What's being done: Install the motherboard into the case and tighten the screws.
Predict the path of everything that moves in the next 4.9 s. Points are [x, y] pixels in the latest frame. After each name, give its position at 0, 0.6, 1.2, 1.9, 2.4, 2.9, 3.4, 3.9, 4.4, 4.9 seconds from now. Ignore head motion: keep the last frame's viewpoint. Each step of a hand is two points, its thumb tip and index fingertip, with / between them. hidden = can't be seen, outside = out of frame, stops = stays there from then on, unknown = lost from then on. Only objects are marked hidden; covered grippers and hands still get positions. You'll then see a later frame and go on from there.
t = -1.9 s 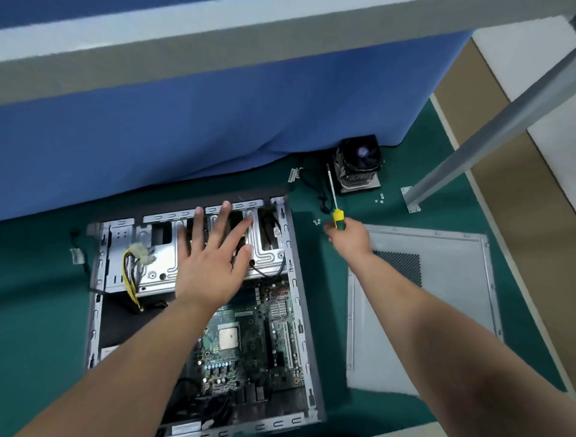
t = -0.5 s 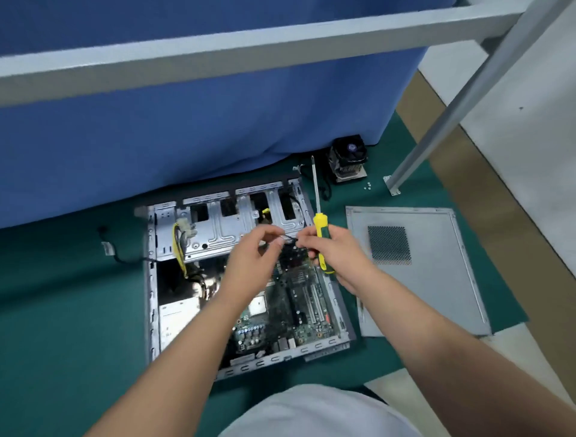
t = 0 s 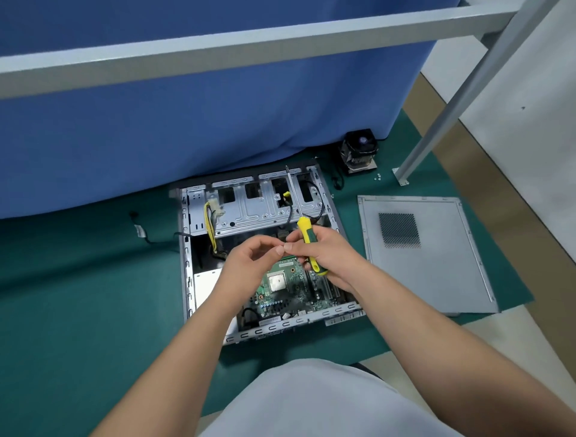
yellow and green screwdriver: [304, 223] [285, 245] [292, 232] [289, 234] [297, 231] [304, 251] [301, 263] [279, 282] [262, 291] [259, 296]
small silver screw: [284, 247] [231, 228] [236, 242] [235, 243] [245, 237] [257, 269] [258, 289] [247, 308] [244, 312] hidden
left hand: [283, 246]/[283, 245] [226, 230]/[230, 228] [238, 245]/[241, 243] [239, 246]/[245, 244] [236, 250]/[241, 250] [258, 313]/[260, 314] [240, 312]/[233, 314] [241, 261]/[236, 262] [239, 257]/[233, 260] [238, 257]/[233, 259]
right hand: [282, 249]/[287, 242] [295, 249]/[293, 237] [316, 226]/[316, 217] [312, 232]/[311, 218] [322, 229]/[322, 218] [326, 242]/[327, 228] [319, 251]/[321, 239] [293, 270]/[291, 255] [270, 283]/[266, 268] [266, 289]/[260, 274]

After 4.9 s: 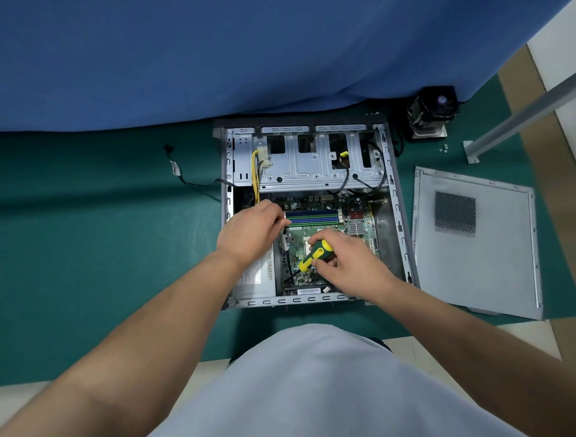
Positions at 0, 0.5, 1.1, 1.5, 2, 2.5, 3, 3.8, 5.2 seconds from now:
yellow and green screwdriver: [304, 266] [300, 268] [289, 278] [286, 270] [286, 280] [286, 276] [284, 271] [274, 268] [314, 246]
left hand: [285, 219]/[277, 220] [285, 218]/[277, 220] [287, 220]/[279, 220] [271, 271]/[274, 253] [293, 290]/[288, 261] [290, 288]/[286, 265] [287, 286]/[283, 264] [285, 287]/[279, 267] [309, 254]/[309, 238]
right hand: [313, 260]/[308, 243] [308, 266]/[300, 247] [296, 278]/[276, 259] [263, 286]/[290, 252] [284, 293]/[278, 263] [269, 287]/[285, 262] [268, 286]/[284, 258] [263, 273]/[283, 260] [330, 232]/[345, 221]

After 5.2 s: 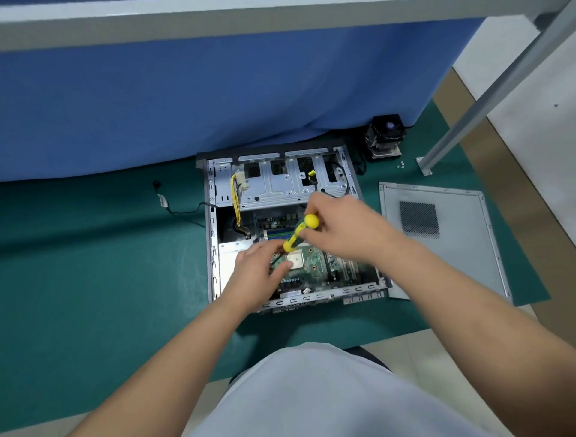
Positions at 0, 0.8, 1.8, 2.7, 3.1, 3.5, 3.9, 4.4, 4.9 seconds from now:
yellow and green screwdriver: [289, 245] [393, 196] [357, 175] [362, 173] [390, 163] [377, 180] [362, 190] [330, 204] [332, 205]
small silver screw: hidden hidden hidden hidden hidden [351, 191] [336, 207] [301, 204] [272, 201]
left hand: [289, 259]/[287, 246] [324, 169]/[318, 150] [305, 177]/[302, 155] [303, 177]/[301, 154] [308, 175]/[303, 153] [344, 189]/[347, 184] [329, 208]/[332, 206] [288, 202]/[290, 201] [273, 204]/[281, 201]
right hand: [301, 231]/[312, 221] [385, 205]/[385, 212] [355, 180]/[351, 180] [360, 180]/[358, 182] [371, 175]/[370, 173] [351, 197]/[352, 193] [333, 209]/[339, 207] [331, 220]/[327, 213] [353, 211]/[347, 192]

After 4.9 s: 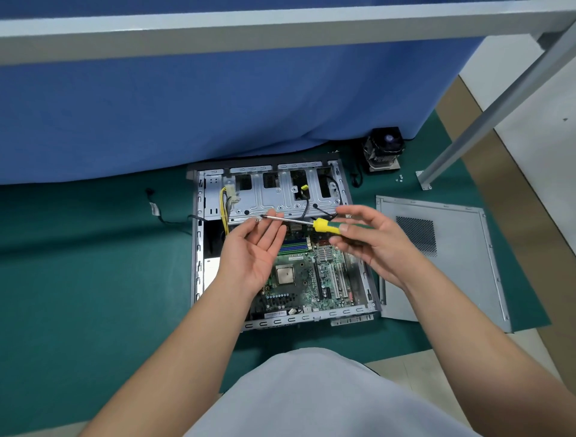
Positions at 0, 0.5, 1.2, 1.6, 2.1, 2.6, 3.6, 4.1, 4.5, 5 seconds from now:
yellow and green screwdriver: [320, 225] [324, 226] [322, 227] [318, 228] [325, 226] [346, 248] [341, 290] [349, 294] [338, 297] [329, 301]
small silver screw: [260, 217] [265, 224] [264, 224] [262, 226] [271, 219] [307, 266] [326, 306] hidden hidden hidden
left hand: [260, 221]/[269, 218] [266, 225]/[272, 225] [263, 227]/[269, 227] [261, 229]/[267, 225] [273, 239]/[278, 234] [257, 254]/[253, 229] [253, 260]/[251, 261] stops
right hand: [341, 233]/[337, 212] [346, 227]/[348, 215] [343, 231]/[346, 218] [341, 234]/[342, 219] [354, 230]/[354, 222] [367, 244]/[364, 233] [348, 287]/[343, 278] [337, 298]/[338, 284] [328, 302]/[337, 293] [314, 310]/[324, 287]

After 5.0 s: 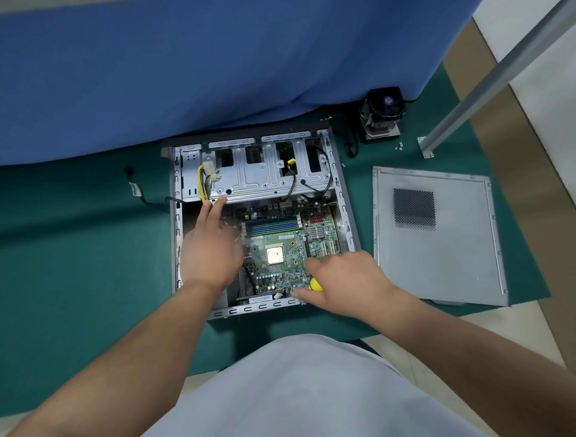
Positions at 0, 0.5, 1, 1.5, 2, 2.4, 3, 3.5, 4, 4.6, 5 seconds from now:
yellow and green screwdriver: [316, 285] [318, 286] [311, 286] [313, 286] [329, 233] [338, 197] [364, 155] [346, 157] [361, 150] [329, 183] [302, 207]
small silver screw: hidden hidden hidden hidden hidden hidden hidden hidden hidden [316, 205] [295, 242]
left hand: [237, 242]/[237, 245] [236, 242]/[237, 244] [236, 242]/[238, 245] [236, 241]/[237, 245] [270, 229]/[278, 227] [332, 175]/[335, 188] [302, 163]/[291, 136] [299, 166]/[289, 138] [305, 166]/[291, 137] [313, 208]/[316, 204] [295, 241]/[297, 238]
right hand: [299, 295]/[311, 269] [301, 298]/[303, 268] [317, 294]/[301, 273] [330, 287]/[311, 276] [343, 237]/[349, 220] [344, 221]/[357, 206] [358, 166]/[359, 174] [346, 165]/[348, 167] [355, 167]/[352, 167] [314, 211]/[317, 209] [294, 242]/[299, 231]

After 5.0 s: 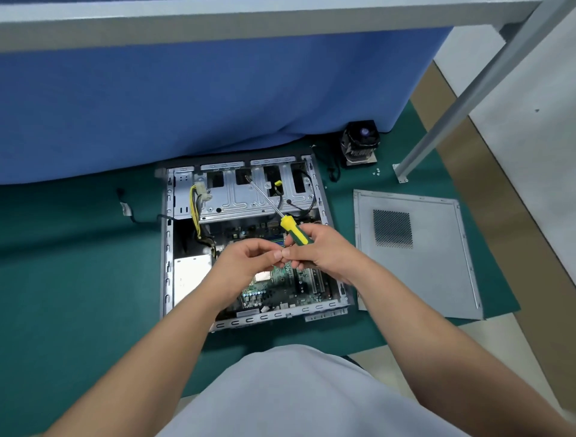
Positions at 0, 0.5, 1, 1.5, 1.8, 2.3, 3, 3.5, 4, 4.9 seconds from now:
yellow and green screwdriver: [288, 223] [275, 230] [273, 241] [287, 229] [286, 230] [282, 229] [282, 230] [294, 217] [310, 239] [325, 283]
small silver screw: [282, 255] [272, 261] [249, 246] [226, 230] [226, 232] [225, 225] [226, 227] [239, 210] [277, 259] hidden
left hand: [281, 254]/[283, 251] [271, 262]/[270, 259] [224, 229]/[222, 224] [225, 233]/[229, 225] [228, 236]/[236, 227] [229, 231]/[228, 225] [229, 233]/[227, 231] [220, 235]/[223, 227] [236, 253]/[227, 222] [228, 256]/[222, 223]
right hand: [280, 255]/[285, 246] [269, 262]/[275, 253] [278, 257]/[277, 258] [309, 229]/[310, 219] [306, 228]/[308, 220] [302, 223]/[306, 223] [301, 225]/[304, 227] [326, 221]/[318, 217] [327, 232]/[327, 222] [327, 279]/[323, 268]

